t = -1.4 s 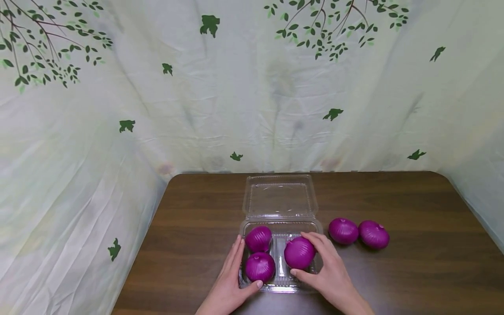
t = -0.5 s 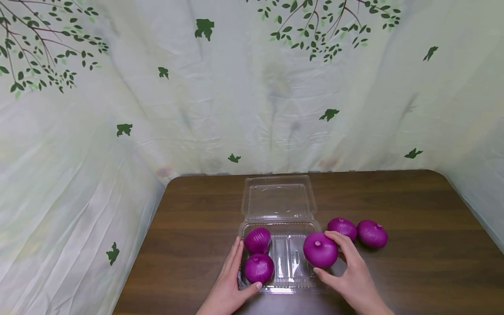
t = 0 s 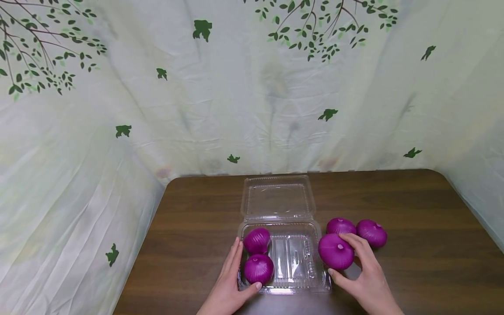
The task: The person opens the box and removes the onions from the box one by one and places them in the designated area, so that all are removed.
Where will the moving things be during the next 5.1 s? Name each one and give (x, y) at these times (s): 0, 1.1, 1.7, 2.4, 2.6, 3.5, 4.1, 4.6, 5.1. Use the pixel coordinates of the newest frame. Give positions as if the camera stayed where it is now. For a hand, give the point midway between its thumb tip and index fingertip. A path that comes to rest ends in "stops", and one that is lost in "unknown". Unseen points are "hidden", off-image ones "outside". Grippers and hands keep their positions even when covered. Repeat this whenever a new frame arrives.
purple onion: (335, 251) (375, 243) (392, 232) (406, 234) (404, 235) stops
right hand: (325, 253) (367, 244) (385, 230) (400, 233) (398, 232) (396, 233) (368, 234) (329, 244) (291, 257)

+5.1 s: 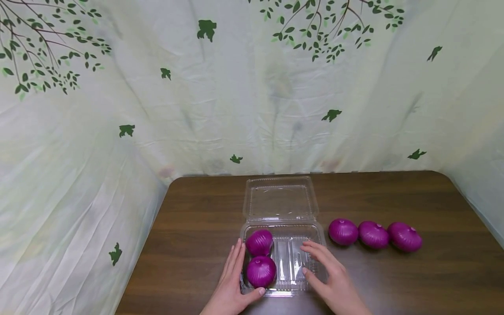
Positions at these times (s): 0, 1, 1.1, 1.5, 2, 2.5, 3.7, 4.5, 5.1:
purple onion: (261, 271) (260, 272) (260, 272) (260, 273) (260, 273) (260, 273) (269, 271) (290, 263) (312, 255)
right hand: (294, 259) (257, 268) (256, 268) (251, 268) (249, 266) (249, 263) (259, 263) (283, 258) (307, 251)

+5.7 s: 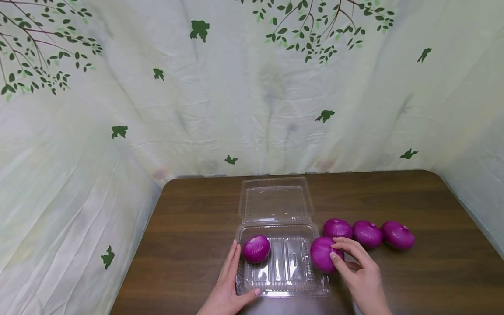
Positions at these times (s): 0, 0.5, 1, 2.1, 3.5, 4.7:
purple onion: (326, 255) (341, 256) stops
right hand: (324, 249) (338, 251) (338, 255) (342, 250) (261, 262) (249, 247)

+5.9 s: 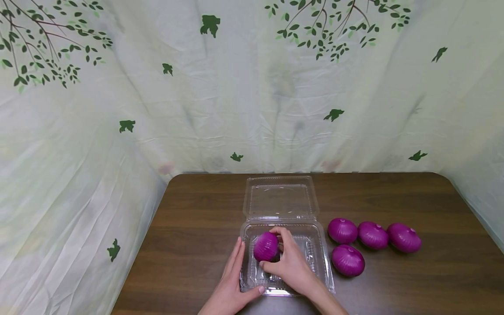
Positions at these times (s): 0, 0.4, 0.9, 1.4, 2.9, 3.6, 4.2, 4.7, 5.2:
purple onion: (266, 247) (271, 246) (275, 252) (283, 253) (326, 251) (353, 252) (373, 253) (388, 258) (388, 265)
right hand: (256, 248) (259, 247) (262, 251) (271, 252) (314, 250) (342, 249) (362, 250) (376, 254) (375, 262)

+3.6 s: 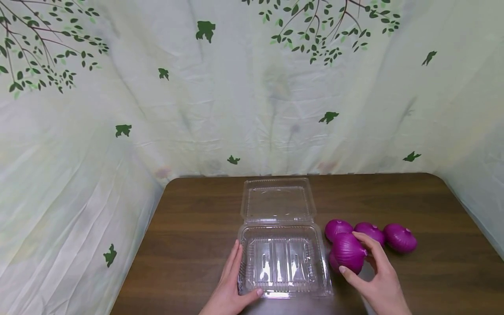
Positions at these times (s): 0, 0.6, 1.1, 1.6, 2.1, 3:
purple onion: (349, 253) (369, 253) (384, 258) (384, 265) (380, 266) (378, 267)
right hand: (338, 249) (358, 250) (372, 254) (371, 262) (368, 263) (366, 255)

